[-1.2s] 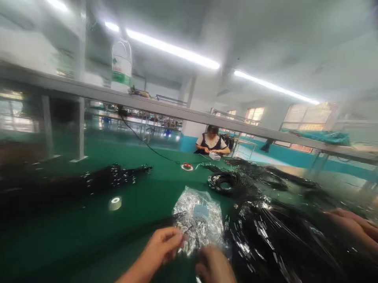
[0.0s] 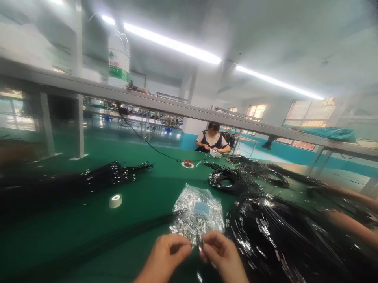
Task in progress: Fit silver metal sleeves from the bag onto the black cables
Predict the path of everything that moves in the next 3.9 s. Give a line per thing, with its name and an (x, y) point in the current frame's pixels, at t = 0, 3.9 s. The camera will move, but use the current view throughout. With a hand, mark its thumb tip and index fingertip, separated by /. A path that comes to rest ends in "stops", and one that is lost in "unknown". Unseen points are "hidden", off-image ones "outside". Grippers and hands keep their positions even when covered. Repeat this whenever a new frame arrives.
left hand: (190, 247)/(194, 252) (165, 223)/(170, 223)
right hand: (203, 244)/(203, 242) (203, 247)/(197, 248)

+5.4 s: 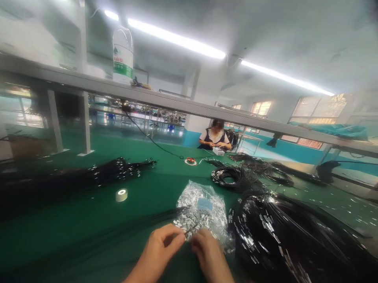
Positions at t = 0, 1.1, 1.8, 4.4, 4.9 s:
black cable: (142, 248) (146, 254) (146, 258) outside hidden
silver metal sleeve: hidden (201, 234) (196, 243) outside hidden
left hand: (185, 234)/(188, 241) (188, 243)/(192, 249) (188, 251)/(192, 255) outside (130, 249)/(130, 237)
right hand: (199, 246)/(191, 247) (204, 234)/(201, 235) (200, 246)/(196, 245) unknown

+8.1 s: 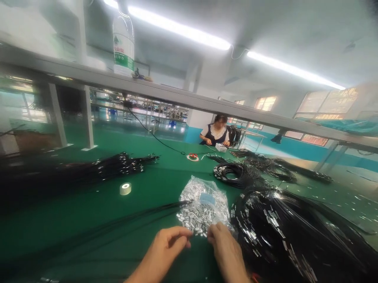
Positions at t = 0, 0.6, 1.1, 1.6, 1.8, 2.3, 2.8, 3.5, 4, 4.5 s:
black cable: (145, 248) (145, 251) (146, 253) (147, 259) (146, 257) (145, 245) hidden hidden hidden hidden
black cable: hidden hidden hidden hidden hidden hidden (116, 223) (138, 250) (143, 254) (143, 252)
silver metal sleeve: hidden (203, 235) (201, 236) (192, 248) (194, 243) hidden hidden hidden hidden hidden
left hand: (188, 237)/(193, 238) (190, 240)/(195, 241) (190, 241)/(193, 248) (190, 255)/(195, 248) (194, 244)/(200, 248) (117, 249)/(117, 259) (117, 223)/(118, 225) (186, 226)/(187, 240) (188, 234)/(184, 258) (188, 234)/(181, 257)
right hand: (214, 238)/(208, 240) (204, 234)/(203, 236) (207, 236)/(203, 243) (197, 252)/(193, 250) (199, 244)/(196, 248) (202, 239)/(203, 244) (209, 230)/(204, 234) (206, 219)/(202, 220) (209, 222)/(207, 223) (210, 226)/(209, 226)

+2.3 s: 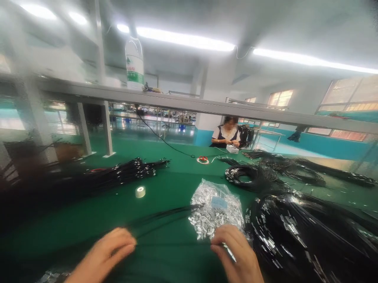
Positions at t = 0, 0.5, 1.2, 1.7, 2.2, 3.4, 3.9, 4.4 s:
black cable: hidden (134, 223) (153, 249) (158, 254) (158, 252) (156, 253) (160, 249) (162, 248)
left hand: (135, 247)/(135, 257) (135, 223)/(136, 225) (198, 230)/(199, 244) (201, 238)/(197, 261) (200, 237)/(194, 260) (200, 230)/(202, 238) (203, 235)/(206, 245) (203, 239)/(207, 249)
right hand: (215, 244)/(215, 249) (221, 235)/(217, 239) (218, 224)/(214, 224) (221, 226)/(219, 227) (222, 230)/(221, 231) (207, 235)/(205, 235) (220, 223)/(218, 230) (220, 228)/(217, 232)

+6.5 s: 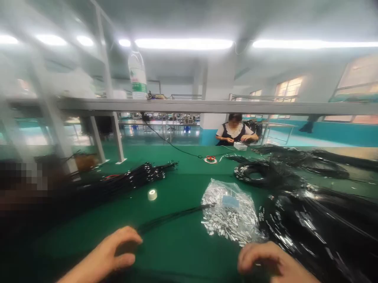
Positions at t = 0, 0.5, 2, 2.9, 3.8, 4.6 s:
black cable: hidden (157, 222) (170, 238) (173, 241) (177, 240) (177, 239)
silver metal sleeve: hidden hidden (227, 225) (227, 235) hidden hidden
left hand: (136, 255)/(141, 248) (184, 212)/(184, 213) (202, 228)/(208, 235) (217, 233)/(220, 243) (216, 231)/(219, 238) (215, 230)/(217, 240)
right hand: (251, 263)/(239, 257) (216, 237)/(209, 236) (232, 226)/(231, 227) (224, 233)/(218, 235) (232, 224)/(230, 222) (231, 230)/(233, 231)

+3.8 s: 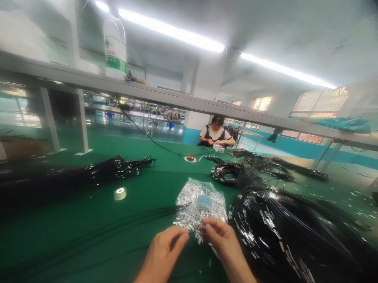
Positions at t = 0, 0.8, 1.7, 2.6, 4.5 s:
black cable: (143, 248) (143, 248) (142, 252) (142, 255) (168, 278)
silver metal sleeve: (202, 226) (202, 228) (203, 231) (196, 239) hidden
left hand: (188, 234)/(191, 241) (187, 234)/(188, 243) (187, 238)/(192, 248) (195, 239)/(195, 256) (138, 230)/(142, 227)
right hand: (205, 225)/(203, 223) (203, 232)/(205, 233) (204, 234)/(204, 237) (201, 237)/(198, 243) (220, 268)/(208, 262)

